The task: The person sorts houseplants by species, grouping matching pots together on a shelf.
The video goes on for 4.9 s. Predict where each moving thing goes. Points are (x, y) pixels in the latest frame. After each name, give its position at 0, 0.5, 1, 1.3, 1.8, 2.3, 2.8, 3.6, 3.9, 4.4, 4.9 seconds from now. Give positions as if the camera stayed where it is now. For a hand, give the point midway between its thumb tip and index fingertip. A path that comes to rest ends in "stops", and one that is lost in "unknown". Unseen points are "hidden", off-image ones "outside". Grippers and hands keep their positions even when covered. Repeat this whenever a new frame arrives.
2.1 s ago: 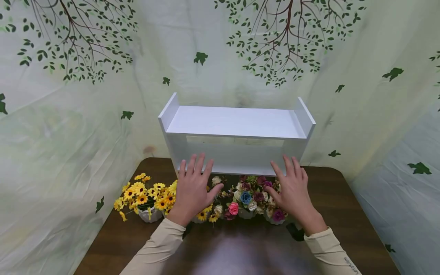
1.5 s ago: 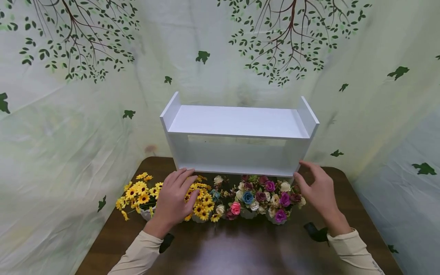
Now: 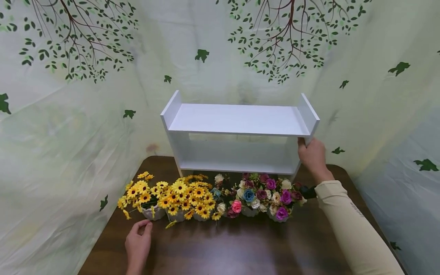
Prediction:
white pot of yellow daisies: (146, 199) (144, 198) (145, 196) (145, 197) (124, 192) (122, 171) (138, 136) (221, 79) (246, 77) (265, 87) (288, 96)
left hand: (143, 221) (144, 209) (150, 201) (148, 211) (128, 196) (125, 176) (143, 145) (214, 89) (237, 88) (256, 95) (281, 104)

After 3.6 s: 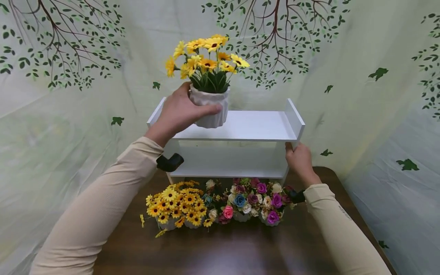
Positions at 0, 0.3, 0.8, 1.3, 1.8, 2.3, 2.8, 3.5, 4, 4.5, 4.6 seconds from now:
white pot of yellow daisies: (208, 85) (233, 83) (252, 92) (275, 100) (279, 100) stops
left hand: (201, 95) (224, 94) (243, 100) (268, 108) (272, 109) (264, 113) (193, 146) (129, 196) (141, 223) (157, 215) (160, 212)

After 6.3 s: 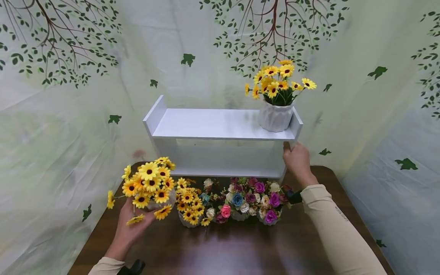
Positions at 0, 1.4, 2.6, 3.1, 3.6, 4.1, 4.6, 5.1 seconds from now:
white pot of yellow daisies: (149, 188) (180, 83) (225, 94) stops
left hand: (146, 198) (176, 98) (219, 106) (221, 105) (219, 106) (207, 112) (165, 169) (157, 209)

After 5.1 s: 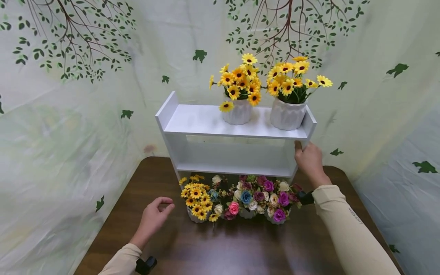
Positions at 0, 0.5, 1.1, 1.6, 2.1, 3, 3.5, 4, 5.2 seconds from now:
white pot of yellow daisies: (197, 200) (197, 200) (197, 200) (197, 199) (194, 200) (177, 176) (164, 140) (166, 89) (193, 85)
left hand: (167, 203) (186, 209) (193, 203) (192, 203) (188, 203) (172, 178) (163, 145) (167, 99) (188, 90)

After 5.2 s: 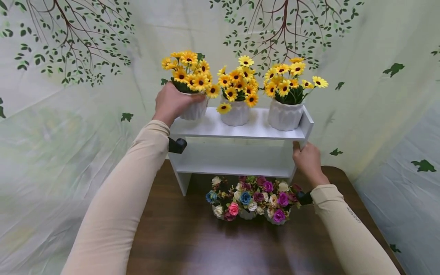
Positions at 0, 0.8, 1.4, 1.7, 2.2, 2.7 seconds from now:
white pot of yellow daisies: (190, 87) (192, 96) (197, 95) stops
left hand: (186, 93) (188, 102) (192, 101) (196, 101) (184, 135) (201, 192)

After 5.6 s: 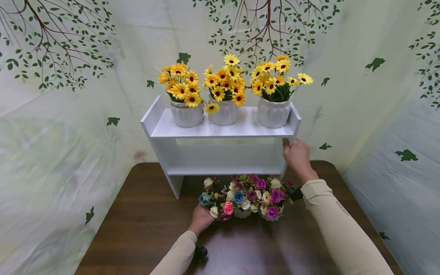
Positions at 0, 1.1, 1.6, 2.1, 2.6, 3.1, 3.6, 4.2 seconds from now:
pot of pink, cream and blue roses: (217, 200) (180, 188) (190, 177) (228, 164) (248, 155) (255, 151) (259, 151) (263, 149)
left hand: (208, 206) (172, 200) (182, 183) (216, 169) (233, 158) (240, 149) (247, 148) (249, 146)

